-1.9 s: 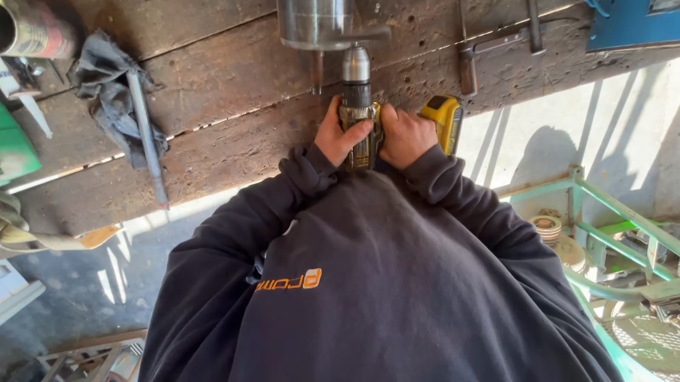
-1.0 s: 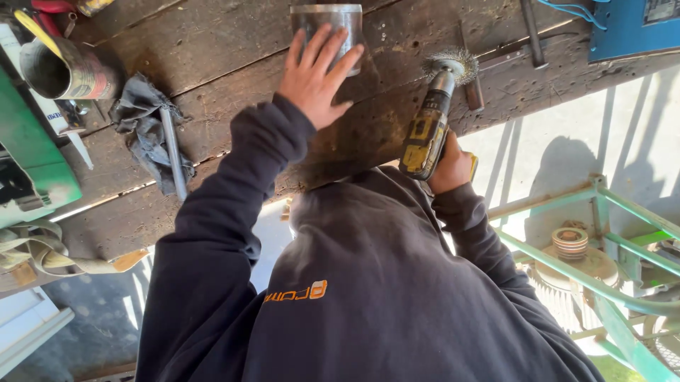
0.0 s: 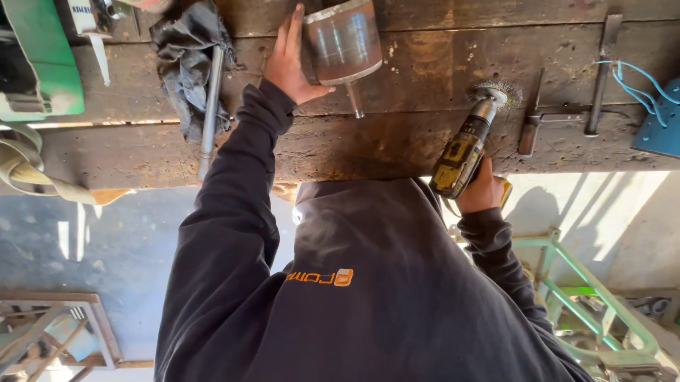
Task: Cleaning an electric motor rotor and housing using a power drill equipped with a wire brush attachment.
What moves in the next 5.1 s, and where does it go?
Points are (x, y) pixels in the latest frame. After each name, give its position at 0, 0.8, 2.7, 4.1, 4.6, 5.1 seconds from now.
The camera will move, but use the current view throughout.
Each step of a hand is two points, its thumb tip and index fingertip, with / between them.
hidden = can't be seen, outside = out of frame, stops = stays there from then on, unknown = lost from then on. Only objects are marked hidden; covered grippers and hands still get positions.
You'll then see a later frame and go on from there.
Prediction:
yellow and black cordless drill with wire brush: (465, 149) (413, 119) (406, 108) (416, 79) (420, 80) (424, 76)
steel motor rotor with shaft: (343, 42) (368, 16) (381, 18) (381, 11) stops
left hand: (333, 88)/(297, 7) (353, 54)/outside outside outside outside outside
right hand: (449, 171)/(476, 151) (407, 134)/(430, 100) (402, 123)/(421, 105) (407, 94)/(435, 73) (411, 99)/(436, 80) (419, 93)/(440, 83)

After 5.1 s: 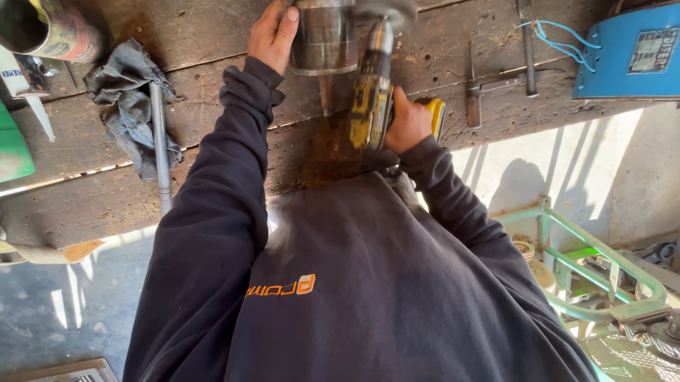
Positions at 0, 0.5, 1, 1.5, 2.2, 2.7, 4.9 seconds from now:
yellow and black cordless drill with wire brush: (373, 95) (364, 102) (370, 98) (369, 77) (366, 98) (355, 128) (355, 141)
left hand: (294, 15)/outside (290, 13)/outside (286, 12)/outside (283, 14)/outside (279, 10)/outside (281, 6)/outside outside
right hand: (371, 113)/(390, 100) (362, 117)/(380, 96) (369, 116)/(387, 97) (364, 97)/(380, 71) (362, 116)/(380, 94) (358, 142)/(373, 126) (363, 153)/(373, 134)

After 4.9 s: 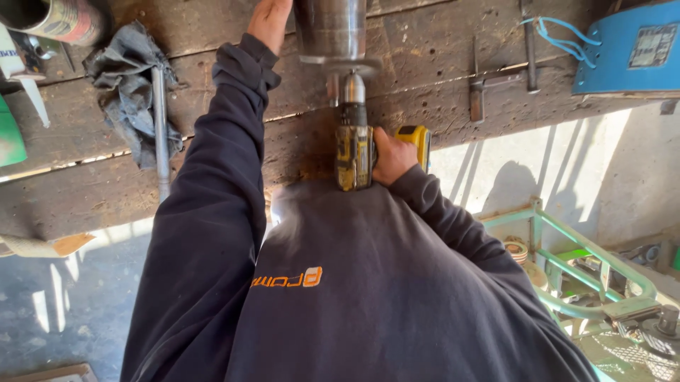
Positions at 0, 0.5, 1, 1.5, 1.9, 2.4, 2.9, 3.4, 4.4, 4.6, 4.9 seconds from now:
yellow and black cordless drill with wire brush: (355, 140) (338, 140) (368, 120) (366, 133) (353, 124) (343, 119) (332, 90) (340, 83) (342, 124) (322, 107) (336, 131)
steel motor rotor with shaft: (331, 28) (327, 27) (321, 27) (306, 32) (318, 39) (306, 40) (302, 40) (304, 39) (305, 30) stops
right hand: (363, 153)/(373, 134) (355, 151)/(360, 136) (365, 140)/(381, 123) (367, 147)/(381, 130) (359, 137)/(373, 117) (351, 134)/(364, 115) (346, 108)/(359, 90) (347, 99)/(363, 90) (354, 130)/(362, 112) (345, 113)/(348, 99) (350, 133)/(357, 118)

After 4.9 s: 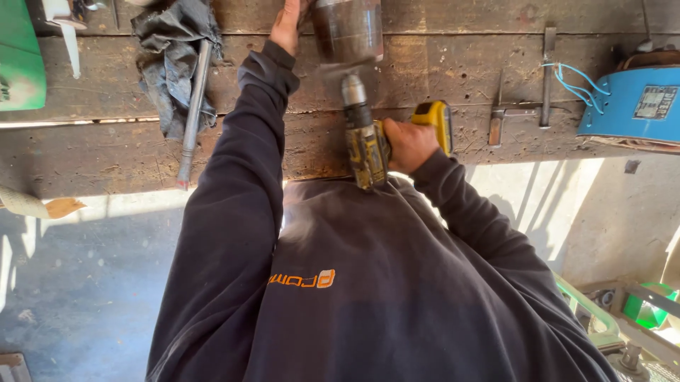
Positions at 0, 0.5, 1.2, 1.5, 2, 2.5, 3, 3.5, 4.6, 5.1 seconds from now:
yellow and black cordless drill with wire brush: (364, 138) (385, 128) (385, 130) (380, 135) (357, 143) (385, 125) (376, 115) (372, 135) (431, 119) (417, 117)
steel motor rotor with shaft: (348, 31) (334, 31) (334, 31) (332, 34) (333, 34) (333, 39) (348, 36) (353, 35) (305, 68) (307, 60)
left hand: outside (274, 2)/outside (274, 0)/outside (274, 4)/outside (276, 9)/outside (281, 13)/(294, 1) (308, 11)/outside (304, 7)/(319, 1) (255, 60)/(262, 38) (275, 68)/(264, 46)
right hand: (378, 142)/(389, 129) (385, 144)/(405, 126) (385, 144)/(401, 125) (382, 147)/(398, 131) (369, 160)/(379, 143) (384, 140)/(403, 122) (378, 134)/(396, 117) (373, 147)/(387, 130) (406, 148)/(421, 114) (400, 141)/(401, 128)

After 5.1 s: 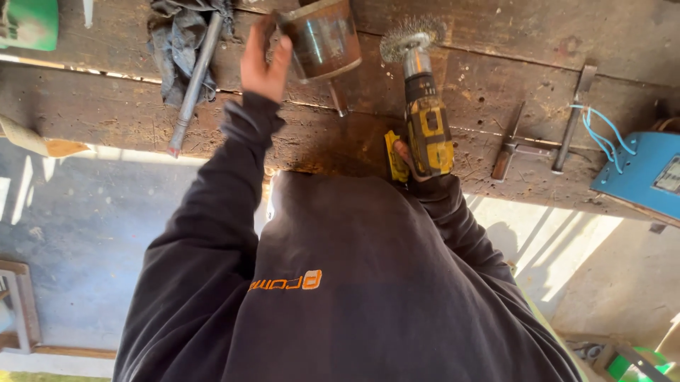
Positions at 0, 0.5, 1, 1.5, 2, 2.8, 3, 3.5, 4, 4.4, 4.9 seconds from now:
yellow and black cordless drill with wire brush: (426, 118) (361, 129) (338, 77) (343, 81) (347, 93) (351, 81) (361, 97) (379, 106) (400, 85) (399, 100) (386, 76)
steel motor rotor with shaft: (322, 39) (338, 14) stops
left hand: (284, 43)/(275, 17) (367, 111)/(363, 101) (336, 57)/(333, 48) (338, 60)/(333, 52) (343, 69)/(333, 56) (355, 64)/(341, 49) (364, 78)/(349, 63) (384, 88)/(366, 69) (411, 75)/(391, 59) (412, 83)/(398, 61) (397, 55)/(389, 44)
right hand: (405, 141)/(408, 126) (382, 129)/(379, 108) (358, 86)/(361, 68) (365, 91)/(366, 69) (380, 100)/(375, 77) (369, 87)/(375, 71) (377, 97)/(381, 83) (387, 102)/(392, 87) (408, 93)/(419, 90) (404, 97)/(416, 88) (401, 77)/(410, 73)

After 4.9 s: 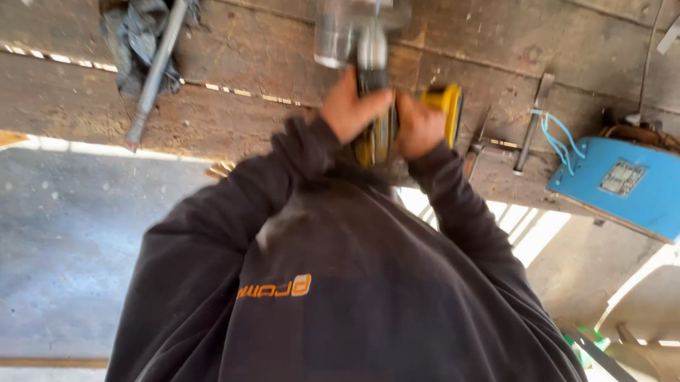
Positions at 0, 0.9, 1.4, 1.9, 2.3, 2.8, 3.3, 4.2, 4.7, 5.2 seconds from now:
yellow and black cordless drill with wire brush: (375, 112) (423, 146) (434, 213) (423, 225) (458, 208) (462, 173) (466, 149) (461, 141) (462, 158) (462, 154)
steel motor rotor with shaft: (347, 30) (426, 56) (457, 100) (455, 103) (454, 105) (447, 88) (443, 91) (447, 91) stops
left hand: (388, 98)/(380, 81) (421, 130)/(412, 107) (417, 122)/(476, 72) unknown
right hand: (389, 113)/(398, 109) (408, 146)/(429, 131) (418, 212)/(432, 207) (412, 219)/(427, 216) (446, 204)/(462, 198) (465, 178)/(478, 174) (473, 154)/(483, 152) (462, 150)/(473, 144) (459, 160)/(477, 144) (454, 160)/(474, 146)

